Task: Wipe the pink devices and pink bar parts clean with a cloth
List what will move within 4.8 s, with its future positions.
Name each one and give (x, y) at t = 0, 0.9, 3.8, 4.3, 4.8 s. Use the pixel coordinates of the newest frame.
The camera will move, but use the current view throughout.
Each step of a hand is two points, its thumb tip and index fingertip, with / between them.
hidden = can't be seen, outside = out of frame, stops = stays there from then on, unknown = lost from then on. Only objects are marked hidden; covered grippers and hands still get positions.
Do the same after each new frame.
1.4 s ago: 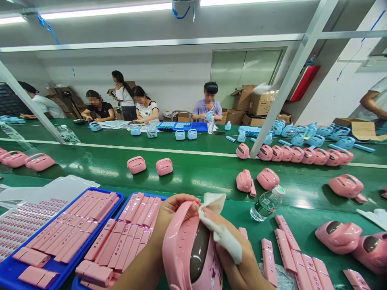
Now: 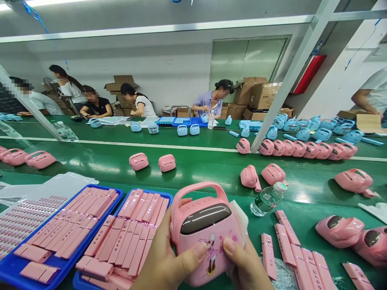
pink Minnie speaker with handle: (204, 238) (194, 230) (148, 221) (163, 217) (198, 226)
white wiping cloth: (239, 222) (205, 234) hidden hidden hidden
white foam wrapping sheet: hidden (135, 253) (171, 247) (220, 250) (338, 256)
left hand: (207, 245)/(186, 198) (219, 264)/(208, 210) (132, 224)/(138, 210) (144, 218)/(150, 205) (185, 246)/(181, 198)
right hand: (224, 240)/(209, 205) (211, 253)/(196, 222) (179, 274)/(178, 260) unknown

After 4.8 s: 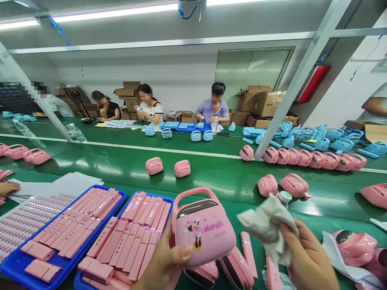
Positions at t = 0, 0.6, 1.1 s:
pink Minnie speaker with handle: (203, 230) (205, 253) hidden
white wiping cloth: hidden (237, 202) (198, 232)
left hand: (190, 248)/(186, 202) (204, 284)/(201, 220) unknown

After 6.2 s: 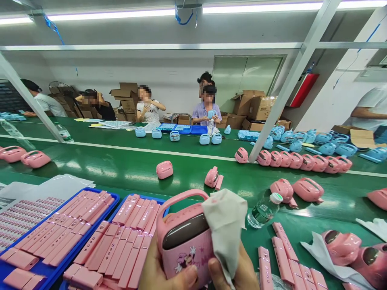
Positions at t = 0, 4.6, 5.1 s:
pink Minnie speaker with handle: (186, 243) (183, 220) (186, 237)
white wiping cloth: hidden (197, 196) (199, 238)
left hand: (194, 269)/(179, 212) (178, 197)/(179, 199) unknown

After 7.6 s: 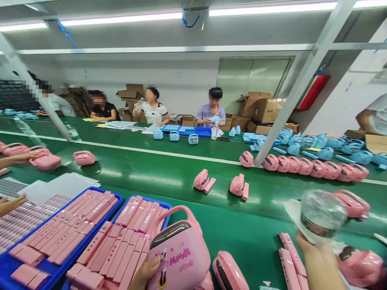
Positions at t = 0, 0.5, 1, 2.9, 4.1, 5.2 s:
pink Minnie speaker with handle: hidden hidden (186, 272) (199, 261) (209, 257) (202, 262)
white wiping cloth: hidden (321, 227) (332, 219) (232, 219) (228, 202) (249, 227)
clear plastic bottle with green label: hidden (351, 239) (277, 217) (265, 221) stops

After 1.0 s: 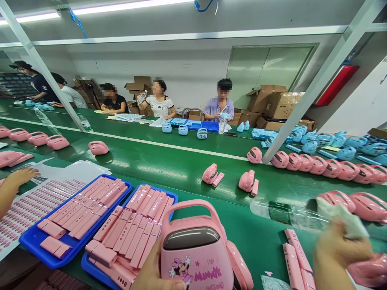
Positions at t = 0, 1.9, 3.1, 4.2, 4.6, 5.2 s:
pink Minnie speaker with handle: (195, 254) (207, 245) (217, 243) (211, 247) (209, 246) (207, 246)
white wiping cloth: (345, 219) (241, 210) (237, 194) (260, 218) (245, 220) (270, 216)
left hand: (187, 286)/(190, 217) (209, 282)/(203, 218) (196, 250)/(216, 250) (193, 254)/(208, 264) unknown
right hand: (331, 214)/(341, 210) (252, 213)/(227, 198) (232, 197)/(221, 188) (258, 218)/(236, 204) (248, 252)/(226, 224) (270, 217)/(255, 209)

